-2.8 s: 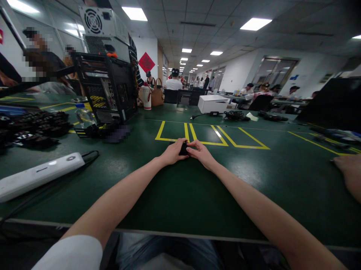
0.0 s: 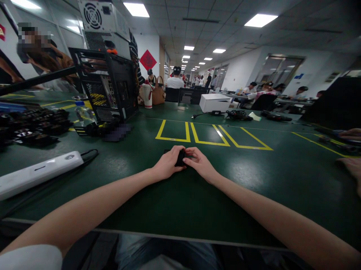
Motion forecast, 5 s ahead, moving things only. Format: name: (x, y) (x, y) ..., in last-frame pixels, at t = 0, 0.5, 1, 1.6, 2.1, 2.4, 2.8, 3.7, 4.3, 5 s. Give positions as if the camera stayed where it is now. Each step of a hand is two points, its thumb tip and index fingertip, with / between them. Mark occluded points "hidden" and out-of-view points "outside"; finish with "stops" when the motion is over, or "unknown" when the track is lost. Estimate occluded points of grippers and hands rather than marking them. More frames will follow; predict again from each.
black computer mouse: (180, 158) (179, 165) stops
left hand: (185, 168)/(187, 151) (184, 175)/(186, 156) unknown
right hand: (186, 160)/(185, 153) (185, 168)/(185, 161) stops

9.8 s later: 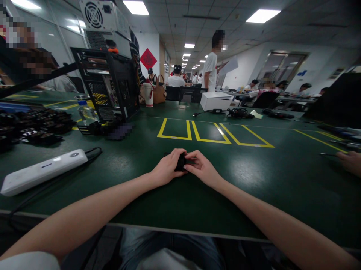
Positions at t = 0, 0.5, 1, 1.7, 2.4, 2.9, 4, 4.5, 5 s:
black computer mouse: (181, 162) (182, 162) (178, 160) (186, 180) (80, 189) (58, 189) (187, 153) (185, 155) (184, 155)
left hand: (185, 173)/(187, 154) (186, 173)/(188, 154) (185, 168)/(183, 151) (185, 196)/(193, 168) (89, 193)/(97, 178) (68, 194)/(77, 175) (193, 164)/(194, 144) (189, 165)/(191, 146) (188, 165)/(191, 147)
right hand: (187, 167)/(186, 158) (187, 168)/(189, 162) (190, 173)/(188, 160) (190, 195)/(190, 173) (233, 186)/(232, 175) (235, 191)/(233, 184) (193, 151)/(191, 148) (190, 160)/(190, 152) (190, 160)/(189, 152)

